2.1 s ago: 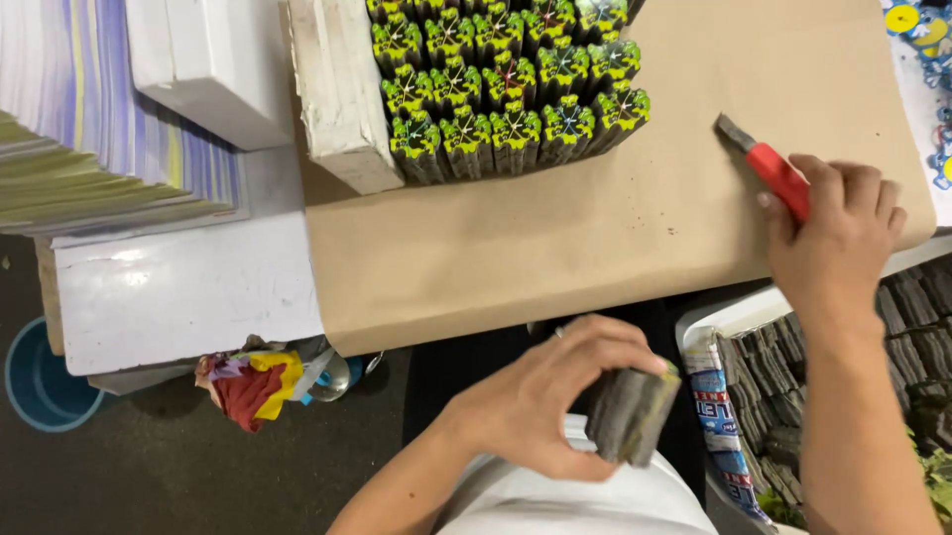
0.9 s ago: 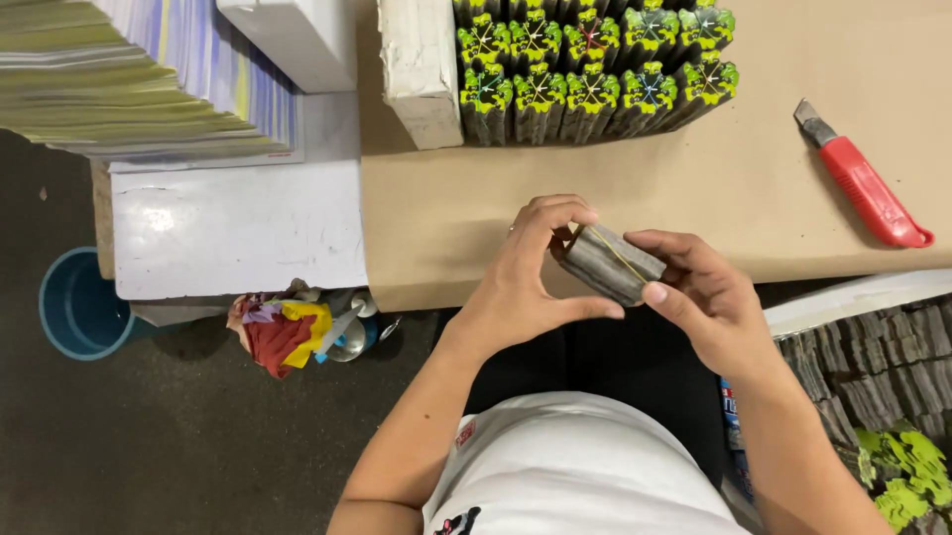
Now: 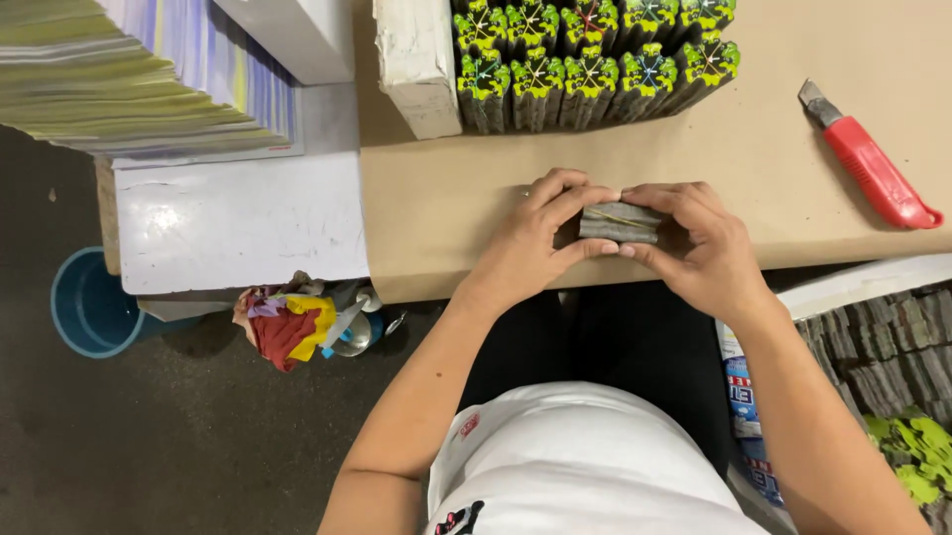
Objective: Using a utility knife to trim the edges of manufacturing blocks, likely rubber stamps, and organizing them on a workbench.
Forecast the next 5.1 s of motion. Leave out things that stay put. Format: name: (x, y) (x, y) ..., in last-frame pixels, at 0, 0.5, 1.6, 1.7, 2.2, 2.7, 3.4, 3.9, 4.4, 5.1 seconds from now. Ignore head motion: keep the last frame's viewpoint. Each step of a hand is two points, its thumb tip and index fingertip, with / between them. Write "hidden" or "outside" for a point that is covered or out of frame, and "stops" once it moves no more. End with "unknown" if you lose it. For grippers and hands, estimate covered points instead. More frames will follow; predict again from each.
red utility knife: (867, 162) (867, 162) (867, 162) (867, 162) (849, 144) (748, 245) (721, 227) (723, 235) (719, 220) (712, 227)
gray layered block with rubber band: (619, 224) (620, 231) (596, 236) (601, 237) (600, 216) (602, 228) stops
left hand: (613, 250)/(608, 198) (613, 252)/(610, 201) (623, 280)/(593, 190) (629, 280)/(607, 185) (617, 282)/(627, 195) (625, 294)/(625, 208) stops
right hand: (622, 252)/(632, 199) (628, 253)/(631, 203) (606, 268)/(629, 225) (633, 262)/(645, 229) (835, 176)/(853, 138) (727, 246)/(737, 215) (699, 226)/(706, 202) (706, 230)/(720, 208) (701, 230)/(710, 209) (699, 234)/(703, 213)

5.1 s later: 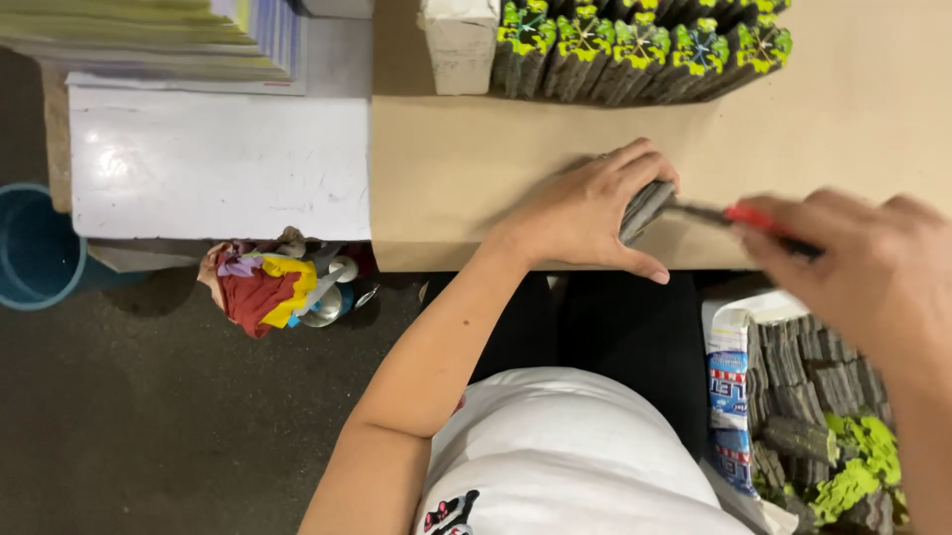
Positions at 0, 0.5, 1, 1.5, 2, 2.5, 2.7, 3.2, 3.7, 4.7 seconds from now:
red utility knife: (768, 226) (836, 218) (794, 258) (796, 273) (859, 281) (828, 293) (821, 301) (850, 229) (807, 165) (824, 170)
gray layered block with rubber band: (644, 211) (643, 198) (642, 185) (655, 196) (655, 196) (654, 197) (653, 198) (652, 199) (654, 216) (650, 270)
left hand: (660, 284)/(664, 188) (660, 261)/(666, 184) (687, 251)/(685, 184) (699, 233)/(692, 223) (668, 196)/(664, 196) (735, 251)/(734, 234) (739, 254)/(733, 242) (645, 256)/(692, 135) (648, 289)/(671, 171) (581, 245)/(680, 244)
right hand: (745, 231)/(753, 209) (800, 215)/(820, 199) (765, 257)/(781, 235) (762, 266)/(790, 252) (817, 281)/(842, 268) (811, 290)/(820, 282) (797, 295)/(813, 286) (836, 234)/(858, 218) (787, 176)/(809, 143) (702, 250)/(709, 245)

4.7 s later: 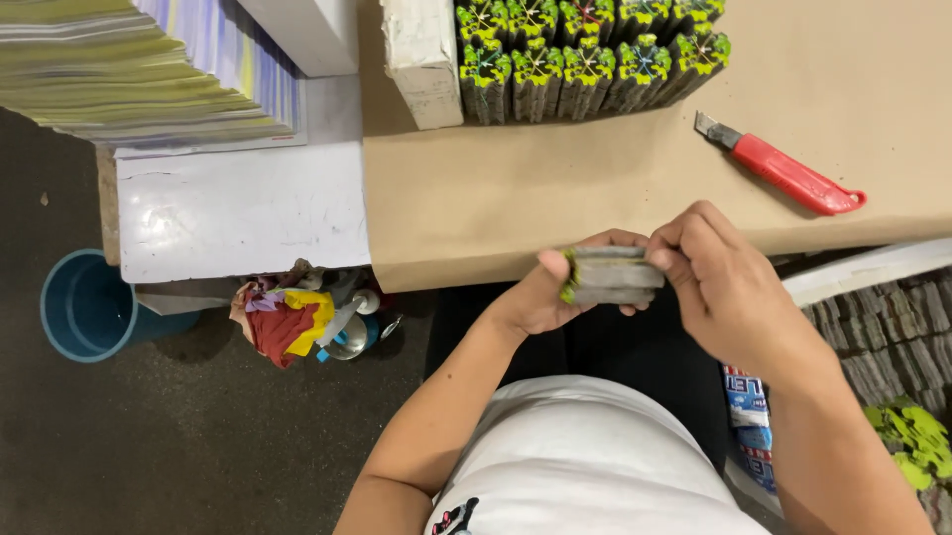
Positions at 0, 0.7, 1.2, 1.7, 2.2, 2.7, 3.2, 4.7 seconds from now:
gray layered block with rubber band: (613, 276) (594, 245) (603, 284) (599, 306) (593, 224) (588, 210) stops
left hand: (544, 258)/(648, 251) (524, 224)/(628, 233) (529, 264)/(631, 250) (526, 291)/(625, 258) (583, 262)/(582, 194) (583, 244)/(583, 186) (587, 245)/(589, 188) (584, 247)/(582, 194)
right hand: (657, 253)/(662, 249) (616, 285)/(646, 223) (606, 321)/(632, 258) (604, 341)/(629, 278) (602, 256)/(635, 198) (638, 219)/(631, 199) (635, 212)/(643, 201) (618, 216)/(638, 193)

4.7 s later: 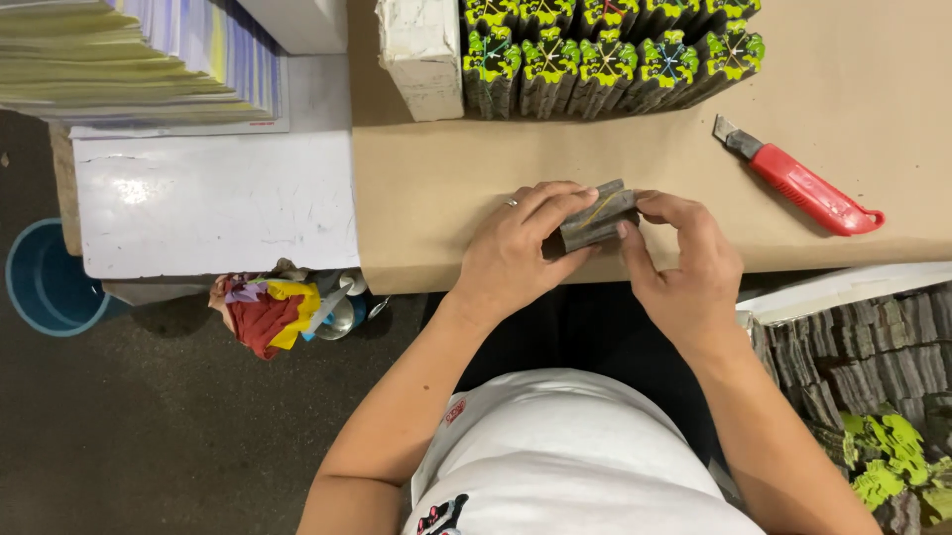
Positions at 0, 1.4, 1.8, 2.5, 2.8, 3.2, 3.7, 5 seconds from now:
red utility knife: (794, 181) (721, 219) (731, 213) (729, 216) (729, 215) (730, 218) (723, 251) (760, 206)
gray layered block with rubber band: (598, 215) (611, 227) (612, 226) (614, 228) stops
left hand: (590, 253)/(592, 197) (610, 270)/(635, 189) (609, 272)/(636, 187) (603, 265)/(635, 188) (603, 263)/(633, 187) (607, 263)/(633, 186) stops
right hand: (629, 222)/(654, 201) (699, 212)/(718, 203) (702, 214)/(724, 208) (703, 210)/(724, 198) (711, 209)/(725, 195) (710, 210)/(727, 195) (692, 252)/(721, 240) (733, 210)/(761, 199)

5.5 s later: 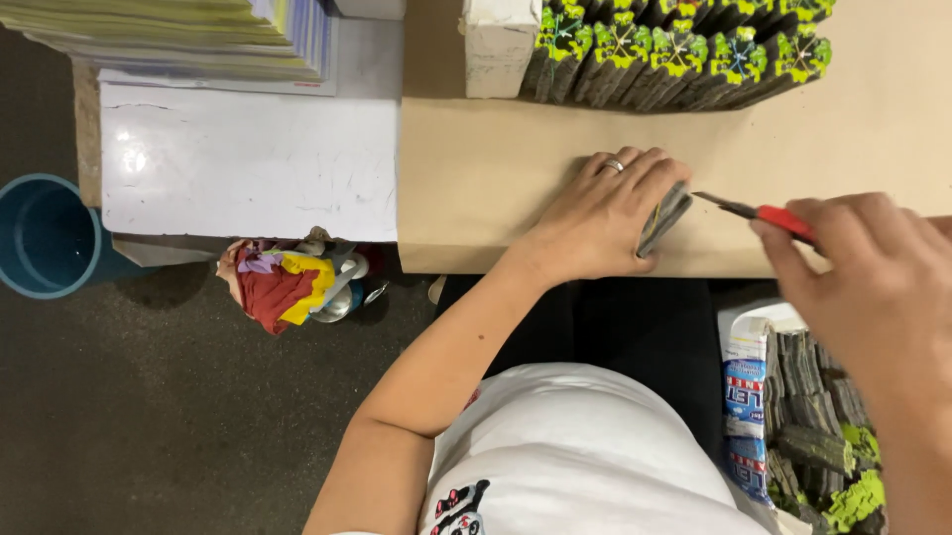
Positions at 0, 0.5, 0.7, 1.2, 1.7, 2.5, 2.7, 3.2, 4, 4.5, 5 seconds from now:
red utility knife: (788, 226) (752, 237) (757, 227) (754, 233) (755, 233) (753, 227) (753, 240) (748, 245) (759, 228) (781, 257) (904, 325)
gray layered block with rubber band: (662, 220) (662, 223) (662, 222) (662, 225) (666, 224) (664, 224) (668, 224) (669, 225) (664, 223) (666, 220) (716, 332)
left hand: (646, 260)/(678, 173) (655, 258)/(670, 174) (654, 258)/(668, 176) (653, 258)/(670, 176) (655, 256)/(673, 178) (655, 260)/(673, 178) (655, 261)/(674, 181) (655, 258)/(675, 177) (657, 259)/(672, 178) (661, 264)/(682, 168) (729, 393)/(751, 270)
right hand: (768, 221)/(797, 223) (748, 235)/(775, 231) (751, 230)/(780, 231) (748, 239)/(775, 226) (753, 240)/(780, 238) (752, 236)/(781, 231) (753, 244)/(783, 240) (748, 249)/(775, 244) (749, 241)/(780, 238) (778, 266)/(809, 259) (875, 325)/(897, 326)

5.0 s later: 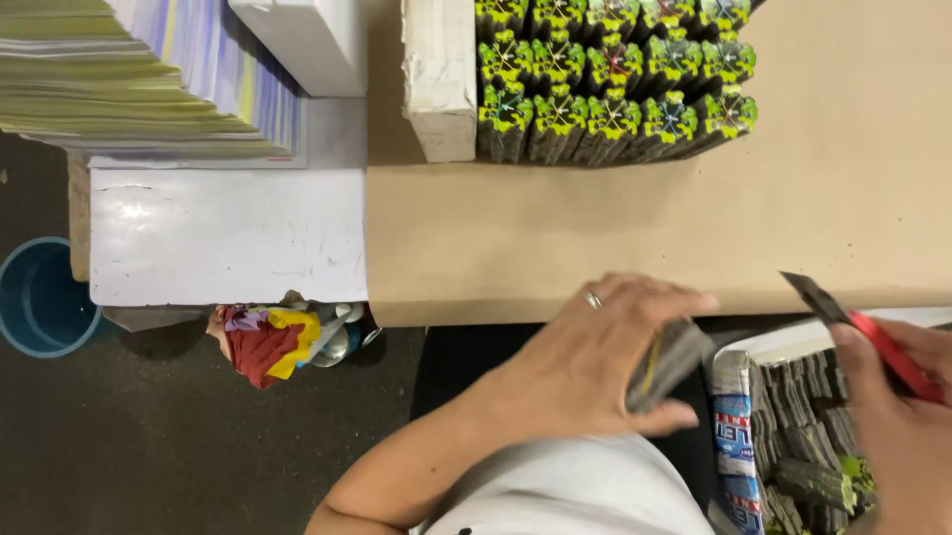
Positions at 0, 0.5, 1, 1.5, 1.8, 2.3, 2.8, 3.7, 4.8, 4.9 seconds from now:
red utility knife: (881, 346) (811, 294) (810, 216) stops
gray layered block with rubber band: (668, 366) (619, 281) (594, 252) (624, 291) (625, 299) (631, 316) (620, 326) (605, 305) (603, 253) (595, 252)
left hand: (687, 425)/(694, 306) (561, 249)/(647, 244) (517, 205)/(627, 236) (571, 215)/(664, 253) (625, 328)/(635, 263) (639, 358)/(637, 257) (628, 366)/(630, 280) (622, 341)/(615, 276) (594, 274)/(591, 229) (590, 271)/(588, 226)
right hand: (851, 347)/(874, 347) (781, 290)/(815, 282) (786, 213)/(809, 195) (644, 328)/(657, 254) (654, 317)/(672, 255) (644, 357)/(666, 270) (664, 328)/(658, 313) (630, 346)/(642, 279) (610, 277)/(610, 228) (607, 278)/(607, 230)

